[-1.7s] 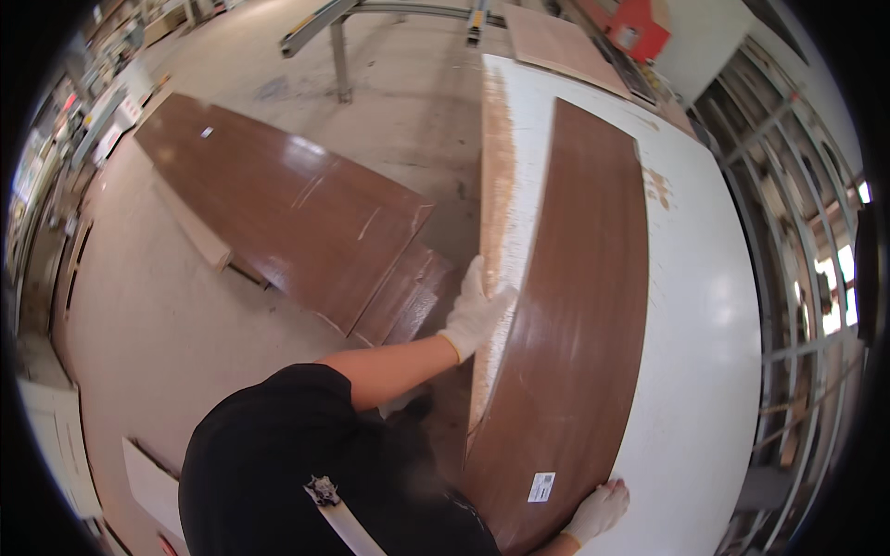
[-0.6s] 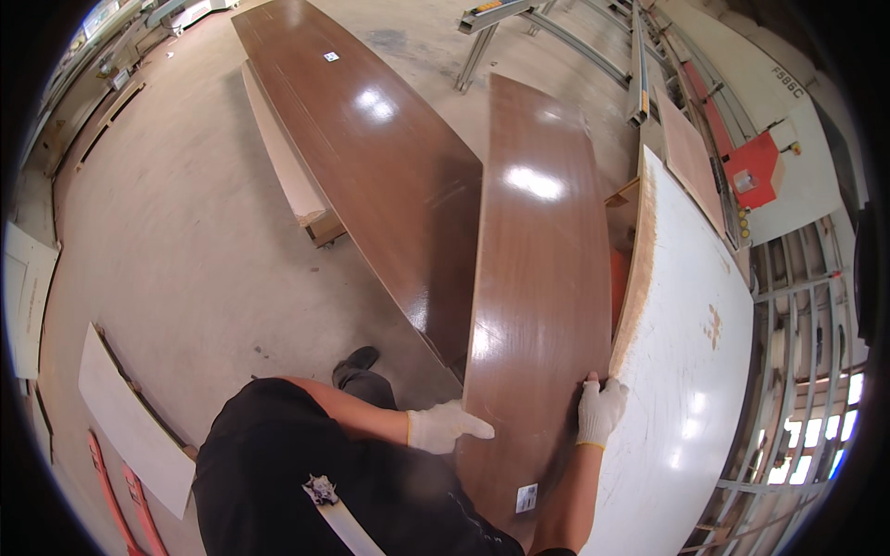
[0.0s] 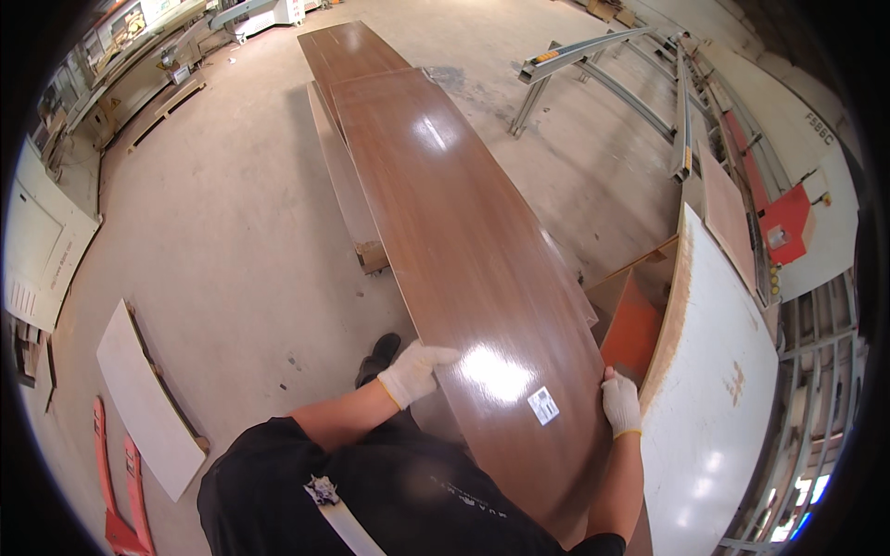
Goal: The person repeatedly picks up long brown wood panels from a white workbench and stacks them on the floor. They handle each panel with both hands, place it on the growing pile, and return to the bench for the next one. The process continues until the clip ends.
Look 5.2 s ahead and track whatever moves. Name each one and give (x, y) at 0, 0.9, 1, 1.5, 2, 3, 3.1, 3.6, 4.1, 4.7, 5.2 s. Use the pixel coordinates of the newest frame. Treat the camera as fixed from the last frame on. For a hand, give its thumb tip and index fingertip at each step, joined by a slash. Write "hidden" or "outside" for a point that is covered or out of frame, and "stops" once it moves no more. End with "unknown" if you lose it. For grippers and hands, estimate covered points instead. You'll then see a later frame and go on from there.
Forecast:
long brown wood panel: (487, 306) (439, 219) (439, 217) (466, 242) (447, 198) (409, 149) (423, 150) stops
lit cigarette: (345, 523) (345, 523) (345, 523) (345, 523) (345, 523) (345, 523) (345, 523) (425, 482) (499, 431) (310, 441) (382, 490)
left hand: (453, 355)/(466, 334) (378, 182)/(382, 185) (385, 194)/(390, 195) (469, 331)/(474, 315) (432, 245)/(435, 236) (420, 223)/(408, 233) (425, 253)/(416, 249) (437, 300)/(433, 275) (468, 318)/(467, 296) (450, 331)/(460, 310) (446, 331)/(456, 313)
right hand: (609, 367)/(602, 384) (520, 213)/(526, 209) (554, 254)/(563, 234) (639, 513)/(638, 517) (622, 454)/(611, 446) (536, 305)/(537, 301) (545, 278)/(545, 270) (633, 437)/(653, 411) (543, 450)/(547, 453) (624, 406)/(645, 396) (612, 406)/(601, 400)

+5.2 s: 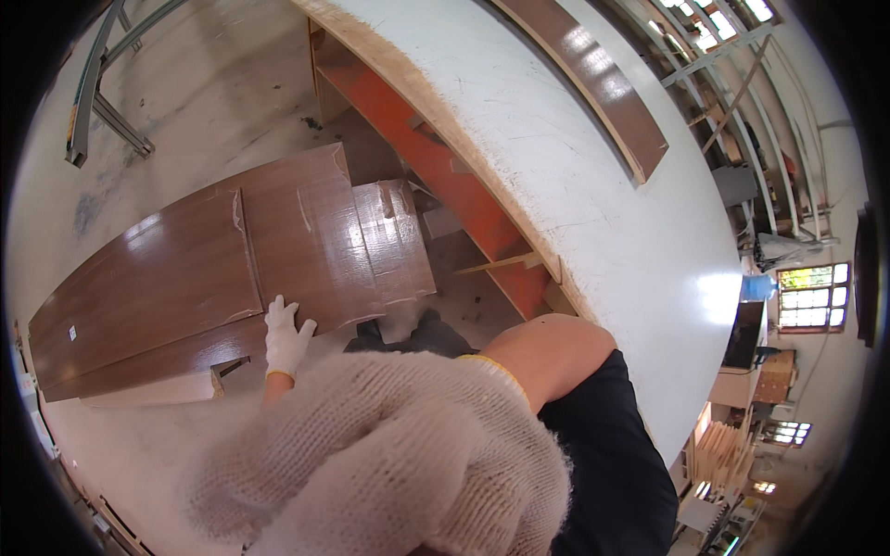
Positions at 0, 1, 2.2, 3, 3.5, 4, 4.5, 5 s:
long brown wood panel: (591, 69) (564, 49) (591, 125) (593, 367) (538, 238) (494, 253) (319, 290) (189, 321)
lit cigarette: (474, 445) (563, 346) stops
left hand: (309, 325)/(293, 306) (503, 146)/(485, 129) (485, 151)/(474, 134) (480, 170)/(458, 144) (486, 204)/(452, 195) (462, 276)/(467, 264) (303, 348)/(289, 329) (152, 387)/(156, 372)
right hand: outside (626, 177)/(635, 171) (621, 109)/(627, 116) (596, 248)/(600, 251) (563, 167)/(578, 172) (519, 178)/(534, 173) (428, 193)/(446, 199) (256, 208)/(276, 209)

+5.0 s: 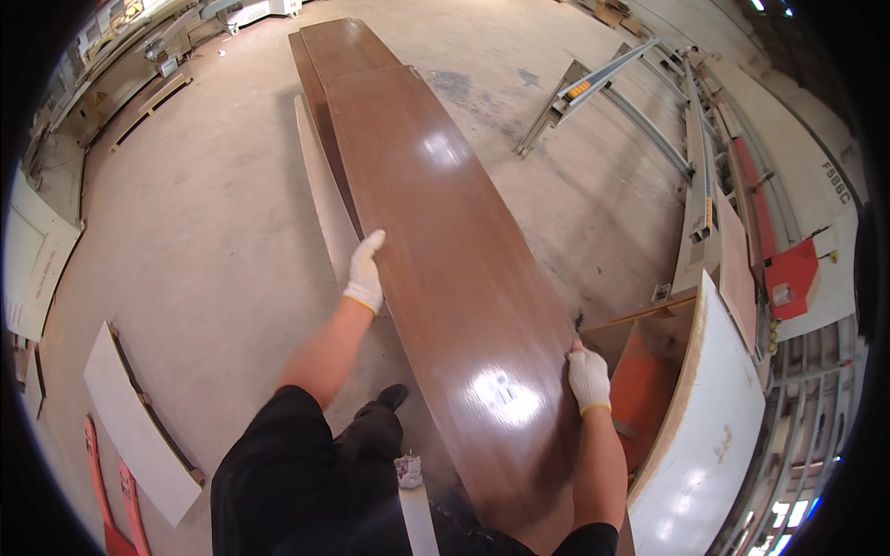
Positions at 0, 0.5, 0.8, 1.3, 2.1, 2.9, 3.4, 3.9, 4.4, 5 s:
long brown wood panel: (459, 285) (454, 293) (468, 312) (478, 318) (424, 176) (448, 204) (455, 213) stops
long brown wood panel: hidden hidden hidden hidden (741, 397) (741, 397) (741, 397) (741, 397) (741, 397) (675, 477)
lit cigarette: (416, 512) (416, 512) (416, 512) (416, 512) (416, 512) (416, 512) (395, 551) hidden hidden outside
left hand: (380, 232)/(391, 233) (369, 227)/(382, 228) (437, 379)/(444, 363) (474, 409)/(479, 391) (410, 223)/(406, 231) (447, 326)/(427, 328) (532, 432)/(518, 423) (582, 506)/(577, 496) (624, 502)/(636, 482) (617, 492)/(636, 476)
right hand: (577, 348)/(570, 358) (554, 327)/(560, 321) (648, 528)/(654, 529) (639, 551)/(618, 555) (575, 370)/(563, 373) (565, 444)/(570, 440) outside unknown

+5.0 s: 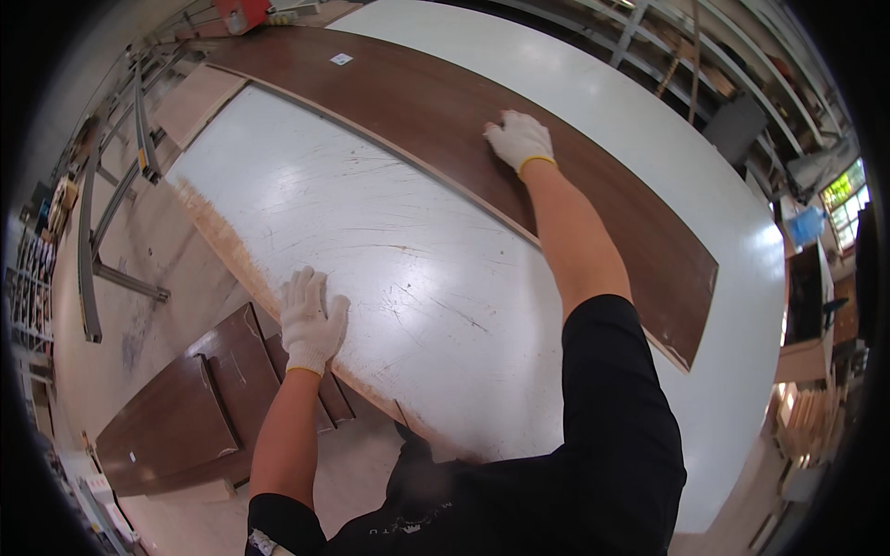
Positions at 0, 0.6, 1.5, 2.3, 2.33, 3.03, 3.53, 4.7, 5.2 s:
long brown wood panel: (452, 118) (479, 145) (508, 226) (402, 178) (398, 179) (315, 281) (242, 381) (200, 415) (205, 417)
left hand: (339, 301)/(320, 274) (340, 300)/(320, 276) (345, 292)/(330, 274) (332, 308)/(324, 314) (338, 315)/(340, 325) (352, 410)/(374, 385) (325, 455)/(301, 436) (225, 454)/(225, 441) (263, 444)/(260, 429)
right hand: (492, 126)/(508, 117) (603, 171)/(614, 171) (718, 393)/(720, 392) (452, 165)/(472, 163) (446, 171)/(464, 167) (324, 250)/(342, 237) (218, 356)/(218, 335) (398, 218)/(420, 205) (531, 188)/(546, 188)

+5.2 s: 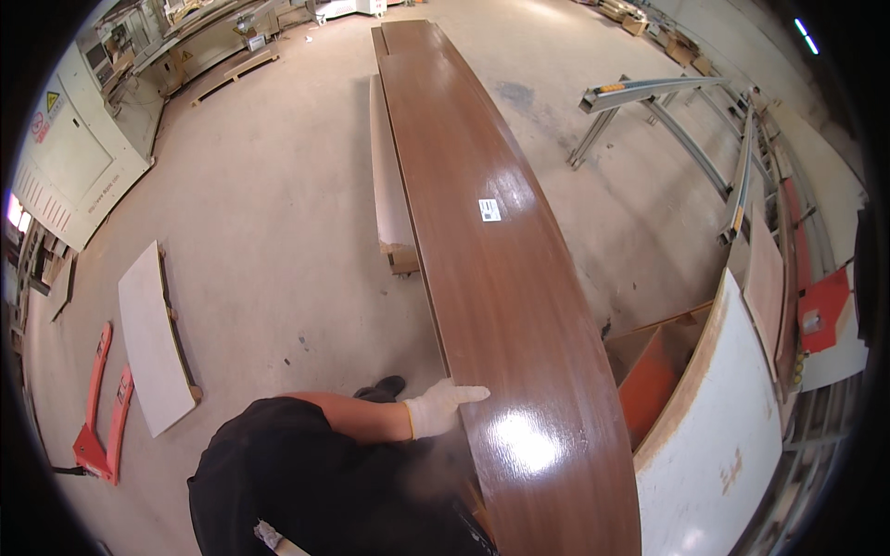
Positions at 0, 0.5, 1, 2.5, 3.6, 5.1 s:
long brown wood panel: (494, 257) (481, 200) (470, 185) (479, 206) stops
long brown wood panel: hidden (768, 297) (768, 297) (768, 297) (764, 446) outside
left hand: (483, 390)/(494, 379) (436, 217)/(437, 220) (449, 223)/(428, 231) (646, 472)/(652, 454) (643, 472)/(648, 460) (644, 465)/(650, 455)
right hand: outside (582, 519)/(571, 525) (587, 430)/(585, 442) (586, 508)/(587, 504) (692, 507)/(705, 511) outside

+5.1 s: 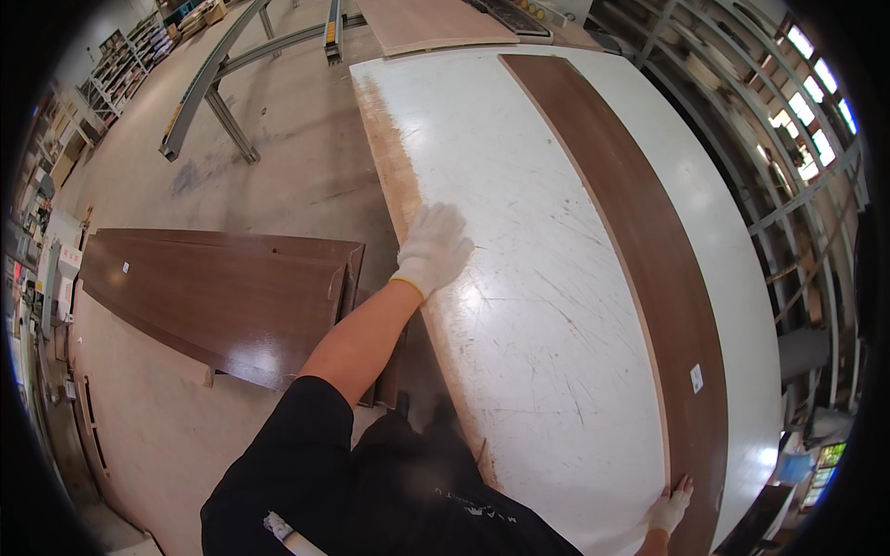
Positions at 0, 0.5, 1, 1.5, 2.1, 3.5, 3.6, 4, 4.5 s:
long brown wood panel: (674, 306) (673, 309) (567, 341) (384, 353) (237, 371) (162, 288) (158, 286) (175, 293) (184, 304)
left hand: (465, 241)/(459, 229) (461, 242)/(455, 226) (432, 321)/(420, 310) (411, 405)/(422, 388) (280, 417)/(286, 405) (181, 328)/(185, 317) (191, 332)/(196, 321) (248, 352)/(256, 338) (255, 352)/(261, 340)
right hand: (668, 494)/(686, 479) (709, 324)/(713, 325) (641, 332)/(641, 331) (522, 323)/(522, 323) (317, 306)/(327, 300) (226, 243)/(238, 238) (246, 245)/(247, 233) (549, 305)/(580, 297) (568, 316)/(567, 326)

